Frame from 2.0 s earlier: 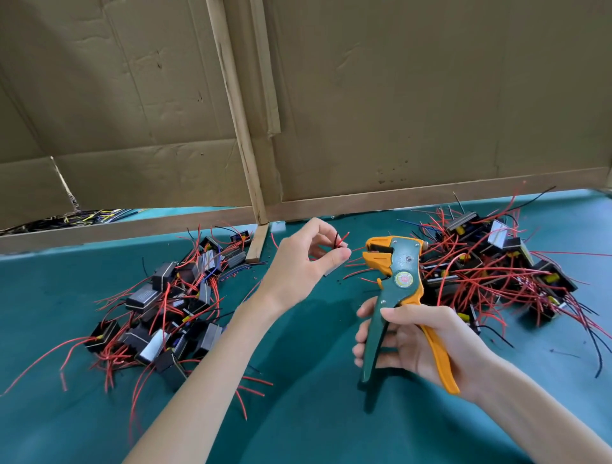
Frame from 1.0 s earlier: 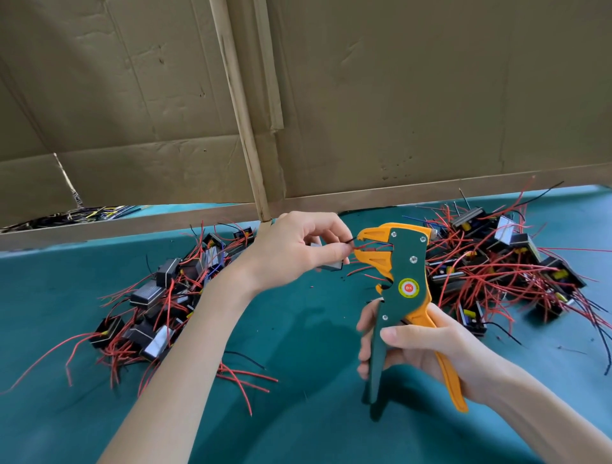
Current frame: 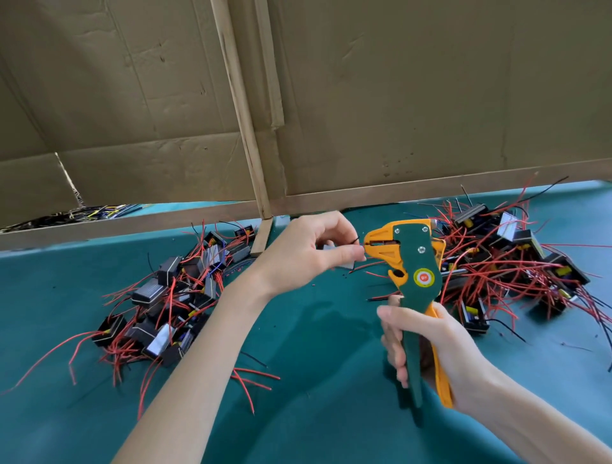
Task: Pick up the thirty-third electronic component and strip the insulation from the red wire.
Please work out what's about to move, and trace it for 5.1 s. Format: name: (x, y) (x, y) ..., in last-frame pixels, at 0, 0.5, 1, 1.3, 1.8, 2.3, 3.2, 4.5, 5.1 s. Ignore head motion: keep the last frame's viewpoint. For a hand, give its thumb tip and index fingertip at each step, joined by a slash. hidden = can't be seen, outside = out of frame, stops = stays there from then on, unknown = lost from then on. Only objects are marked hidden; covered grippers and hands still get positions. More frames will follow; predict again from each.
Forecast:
small black component with red and black wires: (338, 258) (322, 233) (327, 238) (331, 240) (332, 241) (337, 246) (340, 245) (434, 232) hidden
left hand: (360, 250)/(353, 251) (362, 234)/(356, 237) (360, 243)/(359, 242) (356, 244)/(358, 243) (353, 241)/(358, 239) (363, 251)/(362, 249) (362, 258)/(364, 246) (300, 218)/(319, 220) (221, 297)/(221, 278)
right hand: (378, 321)/(393, 343) (385, 321)/(372, 319) (380, 328)/(371, 328) (382, 328)/(373, 329) (382, 331)/(373, 334) (382, 328)/(379, 335) (373, 322)/(396, 339) (383, 315)/(370, 314) (383, 317)/(369, 313)

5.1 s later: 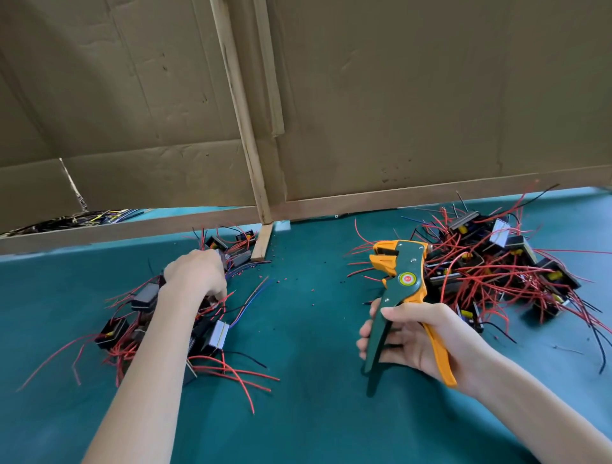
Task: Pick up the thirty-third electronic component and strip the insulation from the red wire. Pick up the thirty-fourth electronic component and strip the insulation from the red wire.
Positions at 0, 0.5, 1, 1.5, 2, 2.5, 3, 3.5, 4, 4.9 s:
small black component with red and black wires: hidden (271, 297) (317, 292) (317, 292) (320, 284) (306, 275) (310, 276) (317, 279) (313, 282) (311, 278)
left hand: (221, 301)/(221, 281) (238, 288)/(260, 279) (292, 264)/(300, 256) (286, 264)/(275, 282) (314, 263)/(316, 254) (306, 241)/(319, 238) (347, 237)/(348, 238) (350, 238)/(353, 244) (353, 247)/(352, 254) (345, 233)/(357, 246)
right hand: (379, 320)/(366, 316) (379, 319)/(366, 318) (380, 319)/(366, 316) (380, 319)/(367, 318) (380, 319)/(366, 318) (377, 324)/(363, 318) (373, 331)/(360, 321) (376, 336)/(363, 328) (369, 333)/(367, 331) (377, 325)/(366, 321)

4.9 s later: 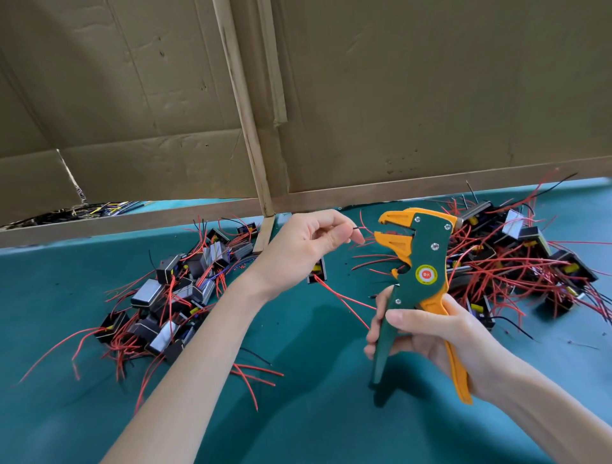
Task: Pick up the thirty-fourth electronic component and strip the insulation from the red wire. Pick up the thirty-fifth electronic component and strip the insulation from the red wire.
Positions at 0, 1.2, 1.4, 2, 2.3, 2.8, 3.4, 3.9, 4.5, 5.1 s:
green and orange wire stripper: (424, 287) (412, 303) (415, 303) (407, 293) (408, 289) (421, 294) (411, 288) (413, 287) (417, 284) (420, 282)
small black component with red and black wires: (317, 271) (296, 285) (296, 285) (300, 281) (325, 225) (511, 223) (471, 235) stops
small black component with red and black wires: hidden hidden hidden hidden hidden hidden hidden hidden (296, 227) (323, 283)
left hand: (352, 224)/(365, 238) (353, 255)/(363, 260) (353, 254)/(361, 258) (328, 239)/(343, 227) (326, 165)/(330, 161) (505, 217)/(481, 198) (224, 222)/(244, 219) (230, 254)/(210, 251) (293, 240)/(304, 225) (339, 266)/(332, 253)
right hand: (386, 320)/(374, 316) (377, 339)/(381, 335) (373, 339)/(385, 335) (376, 331)/(363, 325) (378, 321)/(366, 324) (386, 321)/(356, 320) (386, 316)/(371, 319) (387, 313)/(373, 319) (393, 310)/(376, 314) (392, 311)/(377, 309)

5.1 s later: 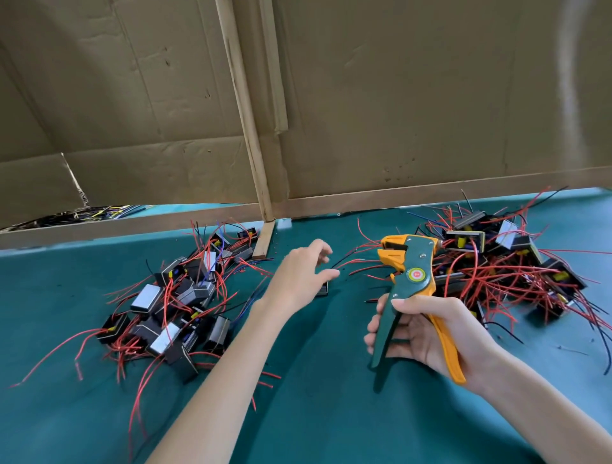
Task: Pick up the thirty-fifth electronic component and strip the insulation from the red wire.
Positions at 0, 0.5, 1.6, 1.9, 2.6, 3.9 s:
small black component with red and black wires: (321, 287) (324, 274) (324, 280) (321, 278) (316, 279) (323, 277)
left hand: (337, 271)/(330, 258) (338, 249)/(332, 244) (359, 246)/(361, 250) (357, 244)/(357, 251) (356, 252)/(353, 255) (338, 251)/(344, 241)
right hand: (387, 315)/(373, 313) (387, 310)/(371, 316) (381, 326)/(369, 325) (380, 328)/(370, 326) (374, 330)/(387, 342) (382, 312)/(371, 315)

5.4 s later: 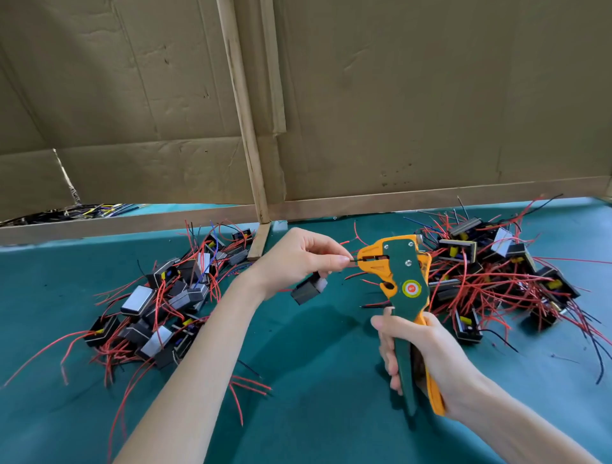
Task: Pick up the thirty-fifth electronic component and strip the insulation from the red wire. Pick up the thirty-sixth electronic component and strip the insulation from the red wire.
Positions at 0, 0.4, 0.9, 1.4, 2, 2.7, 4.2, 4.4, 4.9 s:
small black component with red and black wires: (309, 288) (316, 239) (392, 230) (488, 218) stops
small black component with red and black wires: hidden hidden hidden hidden hidden hidden (195, 209) (236, 206) (304, 287)
left hand: (345, 260)/(348, 264) (331, 198)/(336, 202) unknown
right hand: (368, 327)/(387, 349) (373, 329)/(360, 334) unknown

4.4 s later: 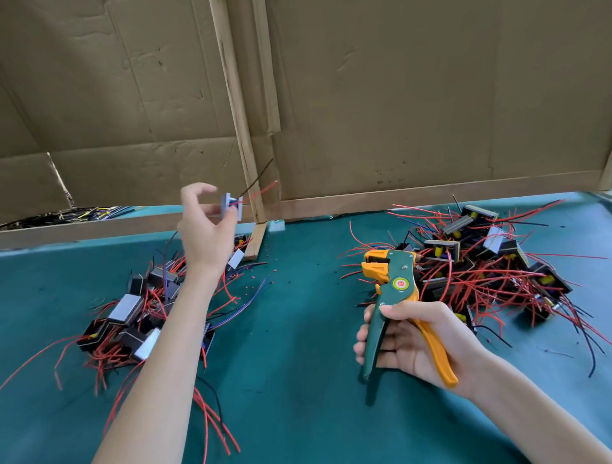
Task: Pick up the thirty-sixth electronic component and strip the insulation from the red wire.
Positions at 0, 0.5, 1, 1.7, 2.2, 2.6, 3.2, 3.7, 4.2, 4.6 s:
green and orange wire stripper: (399, 296) (400, 295) (400, 296) (399, 294) (403, 294) (402, 299) (407, 301) (431, 277) (403, 298) (401, 304)
small black component with red and black wires: (230, 207) (300, 286) (305, 285) (302, 275) (311, 274) (311, 283) (311, 284) (304, 272) (304, 272) (295, 276)
left hand: (231, 208)/(216, 190) (304, 280)/(302, 278) (322, 259)/(327, 259) (326, 246)/(336, 246) (348, 239)/(359, 254) (350, 248)/(358, 267) (346, 245)/(356, 263) (326, 234)/(327, 227) (347, 248)/(351, 255) (342, 258)/(346, 263)
right hand: (378, 318)/(362, 324) (380, 319)/(362, 322) (378, 318)/(361, 323) (376, 319)/(360, 325) (373, 327)/(359, 325) (372, 335)/(358, 331) (364, 331)/(381, 348) (393, 301)/(377, 298) (375, 335)/(362, 334) (372, 342)/(366, 343)

